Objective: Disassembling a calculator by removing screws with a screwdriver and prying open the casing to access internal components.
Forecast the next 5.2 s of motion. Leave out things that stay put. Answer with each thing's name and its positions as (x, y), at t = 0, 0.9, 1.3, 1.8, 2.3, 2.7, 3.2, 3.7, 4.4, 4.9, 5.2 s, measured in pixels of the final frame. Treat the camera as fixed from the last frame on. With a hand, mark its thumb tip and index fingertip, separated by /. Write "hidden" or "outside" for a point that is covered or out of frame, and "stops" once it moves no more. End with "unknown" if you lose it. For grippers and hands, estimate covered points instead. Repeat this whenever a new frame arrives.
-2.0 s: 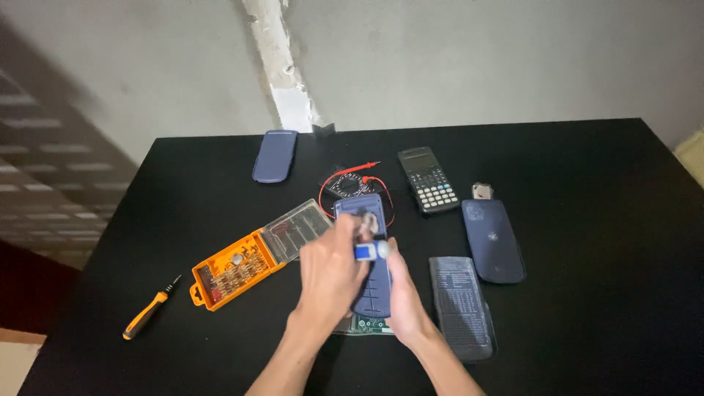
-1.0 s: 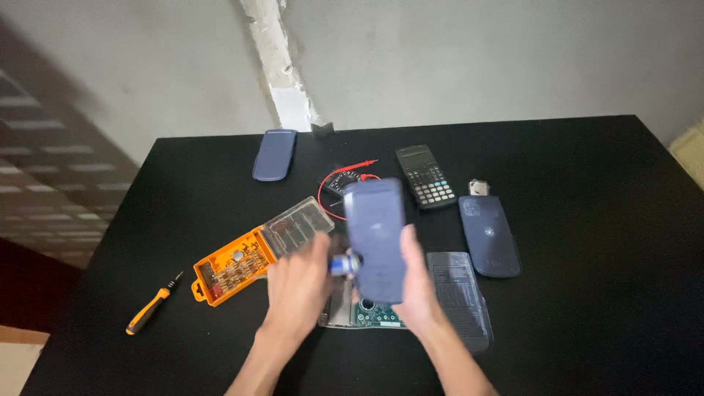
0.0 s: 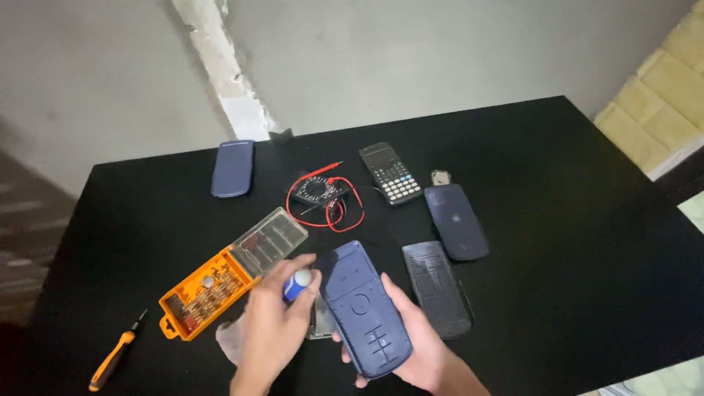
blue calculator back casing: (364, 309) (401, 280) (431, 293) (433, 289) (440, 294) (440, 294) (440, 294) (440, 259) (449, 257) stops
blue-handled screwdriver: (295, 286) (355, 228) (387, 241) (409, 238) (385, 240) (306, 264) (256, 292) (231, 306) (242, 345) (214, 323) (218, 318)
grey calculator cover with label: (438, 289) (454, 291) (490, 319) (506, 302) (500, 302) stops
dark blue slide cover with logo: (456, 221) (456, 221) (456, 221) (456, 221) (456, 221) (457, 214) (469, 205) stops
opened calculator with green circuit board: (326, 319) (326, 319) (326, 319) (326, 319) (326, 319) (326, 319) (326, 319) (326, 319) (351, 306) (355, 311) (355, 311)
left hand: (317, 279)/(316, 257) (374, 236)/(374, 243) (400, 252)/(399, 249) (412, 245)/(412, 232) (388, 251)/(392, 256) (327, 265)/(324, 279) (283, 287)/(287, 298) (259, 301)/(261, 304) (255, 355)/(252, 327) (229, 319)/(227, 310) (226, 307)/(225, 299)
right hand: (382, 277)/(331, 302) (464, 309)/(473, 292) (519, 332)/(516, 327) (543, 322)/(538, 316) (467, 257)/(490, 219) (462, 242)/(467, 217) (480, 233)/(481, 217) (424, 271)/(436, 245) (374, 333)/(363, 268) (366, 262)/(364, 252) (359, 251)/(358, 249)

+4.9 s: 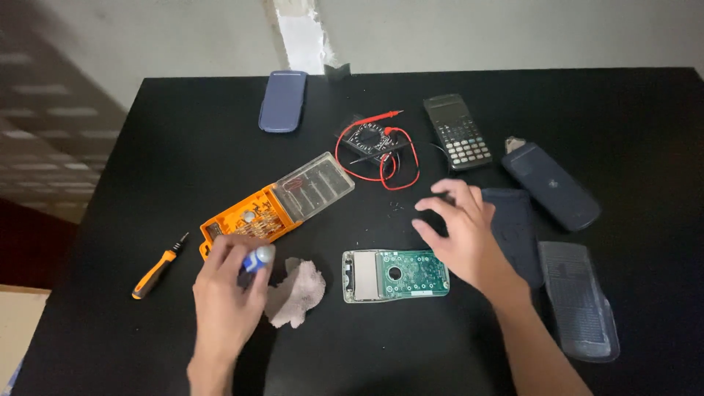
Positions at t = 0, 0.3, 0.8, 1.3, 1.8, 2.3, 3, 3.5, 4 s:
blue-handled screwdriver: (253, 262) (257, 257) (261, 252) (256, 272) (256, 279) stops
orange bit case with clear lid: (276, 207) (276, 207) (276, 207) (280, 229) (278, 234) stops
left hand: (268, 260)/(267, 250) (266, 247)/(266, 239) (265, 251)/(265, 235) (251, 278)/(254, 255) (250, 284)/(253, 265) (244, 286)/(252, 262) (251, 286)/(253, 263) stops
right hand: (417, 228)/(418, 216) (409, 213)/(408, 211) (407, 212)/(409, 214) (406, 213)/(409, 211) (403, 213)/(403, 214) (349, 232)/(350, 233) (397, 211)/(398, 210) (399, 211)/(406, 213) (356, 226)/(361, 223)

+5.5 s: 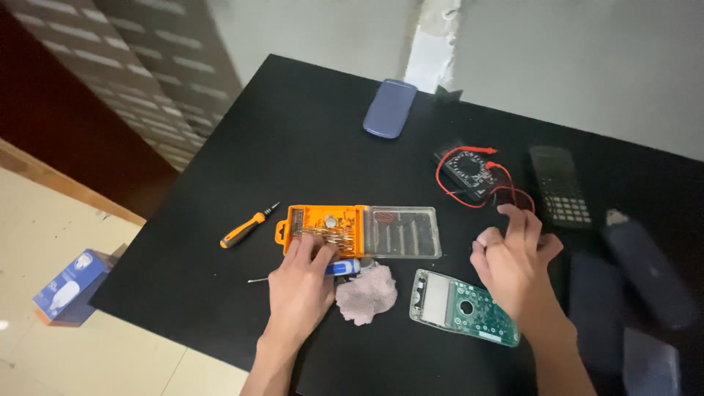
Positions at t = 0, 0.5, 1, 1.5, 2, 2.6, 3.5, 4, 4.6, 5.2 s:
blue-handled screwdriver: (333, 270) (232, 269) (246, 280) (284, 303) (289, 287) (291, 284) (290, 282) (291, 282) (290, 284) (305, 272)
left hand: (334, 268)/(334, 250) (230, 256)/(227, 249) (252, 263)/(249, 254) (297, 284)/(293, 278) (298, 275)/(296, 270) (302, 277)/(299, 265) (301, 275)/(300, 265) (296, 273)/(299, 265) (302, 276)/(299, 264) (312, 255)/(308, 255)
right hand: (481, 249)/(489, 251) (430, 250)/(431, 254) (475, 255)/(483, 249) (464, 262)/(472, 259) (448, 231)/(454, 231) (463, 248)/(465, 251) (483, 260)/(487, 259) (453, 247)/(463, 249) (483, 232)/(499, 191) (530, 238)/(551, 216)

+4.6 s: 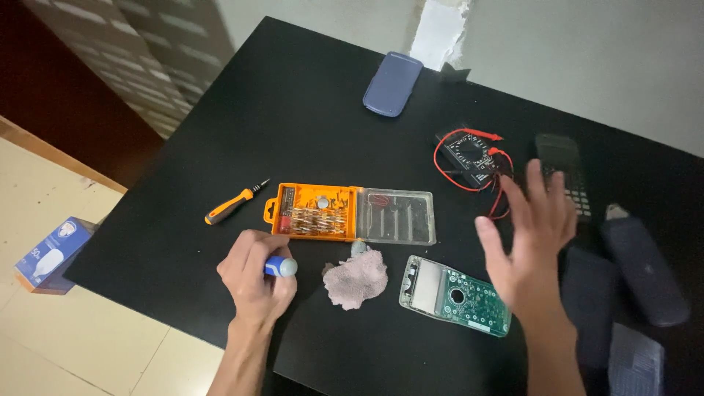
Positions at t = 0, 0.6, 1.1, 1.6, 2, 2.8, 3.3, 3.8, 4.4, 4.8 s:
blue-handled screwdriver: (276, 266) (293, 255) (311, 257) (313, 268) (315, 264) (343, 230) (357, 225) (356, 192) (348, 239) (360, 260)
pink cleaning cloth: (355, 277) (355, 277) (355, 277) (355, 277) (355, 277) (355, 277) (355, 277) (355, 277) (355, 277) (374, 247)
orange bit case with clear lid: (353, 213) (353, 213) (353, 213) (353, 213) (353, 213) (361, 211) (362, 215) (345, 181) stops
small black battery: (410, 280) (410, 280) (410, 280) (410, 280) (410, 280) (410, 280) (410, 280) (410, 280) (410, 280) (429, 248)
left hand: (289, 258)/(286, 246) (301, 238)/(296, 237) (323, 240)/(309, 237) (317, 258)/(312, 244) (319, 250)/(314, 243) (368, 248)/(345, 229) (379, 255)/(359, 234) (379, 211)/(354, 196) (359, 248)/(350, 239) (373, 269)/(373, 221)
right hand: (483, 223)/(504, 180) (531, 232)/(555, 210) (499, 230)/(516, 205) (523, 226)/(537, 207) (527, 226)/(540, 212) (592, 235)/(601, 220) (589, 238)/(599, 221) (583, 237)/(588, 224) (467, 346)/(464, 270) (453, 310)/(477, 256)

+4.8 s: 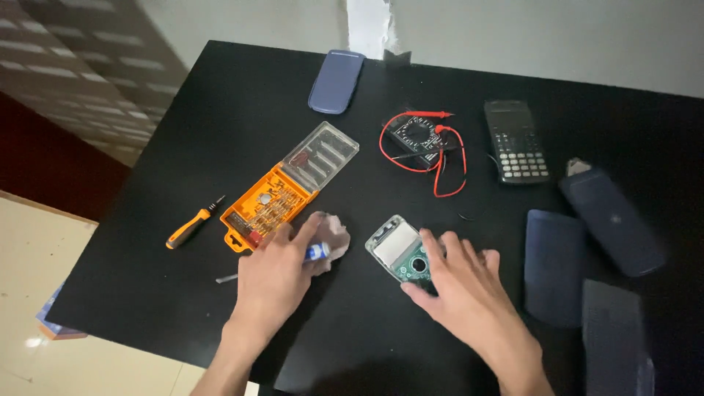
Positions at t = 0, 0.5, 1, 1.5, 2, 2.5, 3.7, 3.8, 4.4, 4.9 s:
blue-handled screwdriver: (308, 254) (368, 278) (369, 277) (368, 272) (370, 274) (371, 277) (370, 279) (370, 279) (313, 264) (265, 267)
pink cleaning cloth: (328, 240) (318, 231) (316, 233) (319, 229) (316, 230) (314, 233) (318, 233) (320, 233) (317, 241) (280, 227)
opened calculator with green circuit board: (414, 262) (415, 279) (406, 282) (405, 281) (403, 279) (405, 278) (420, 276) (426, 275) (416, 279) (326, 275)
small black battery: (383, 232) hidden hidden hidden hidden hidden (402, 250) (408, 247) (422, 274) (330, 273)
left hand: (322, 261)/(316, 215) (356, 263)/(364, 252) (362, 251)/(358, 253) (360, 254)/(362, 252) (358, 257)/(361, 255) (364, 255)/(359, 258) (365, 265)/(372, 245) (364, 262)/(372, 242) (318, 269)/(314, 227) (273, 263)/(263, 214)
right hand: (406, 287)/(423, 232) (392, 237)/(402, 221) (391, 235)/(396, 225) (377, 235)/(394, 216) (377, 236)/(387, 224) (378, 236)/(390, 219) (409, 257)/(411, 250) (415, 255)/(421, 253) (424, 287)/(427, 284) (337, 283)/(346, 289)

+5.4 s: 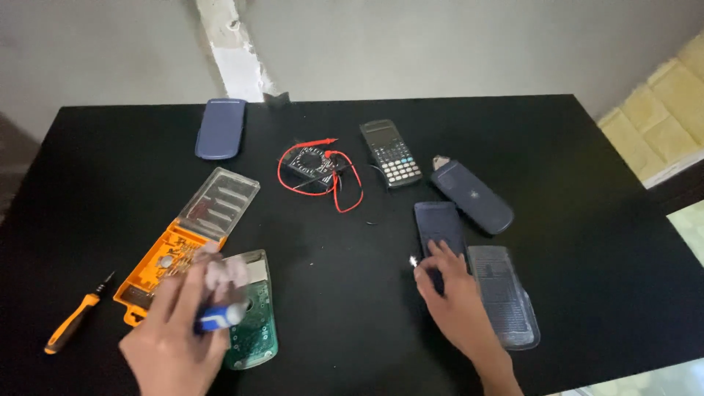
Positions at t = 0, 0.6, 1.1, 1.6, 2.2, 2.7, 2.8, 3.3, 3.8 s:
blue calculator back casing: (441, 242) (346, 287) (351, 296) (413, 274) (436, 244) stops
blue-handled screwdriver: (212, 319) (221, 322) (288, 354) (417, 302) (400, 233) (277, 238) (259, 244) (279, 258) (289, 261)
pink cleaning cloth: (223, 273) (237, 277) (314, 334) (418, 315) (410, 247) (301, 247) (283, 251) (314, 269) (320, 277)
grey calculator cover with label: (505, 297) (505, 297) (506, 292) (503, 289) (442, 364) (341, 281) (337, 283) (328, 302) (328, 302)
small black battery: (415, 263) (319, 338) (456, 267) (493, 292) (415, 393) (314, 283) (315, 270) hidden hidden
left hand: (212, 307)/(202, 258) (233, 304)/(220, 262) (299, 359)/(309, 318) (411, 298)/(410, 283) (395, 243)/(393, 231) (293, 247)/(286, 227) (277, 250)/(266, 230) (303, 251)/(306, 220) (321, 268)/(311, 279)
right hand: (419, 274)/(417, 275) (324, 348)/(333, 347) (459, 283)/(460, 274) (492, 301)/(500, 300) (433, 366)/(425, 367) (320, 293)/(325, 286) (323, 283)/(327, 275) (319, 270)/(318, 254) (332, 274)/(315, 245)

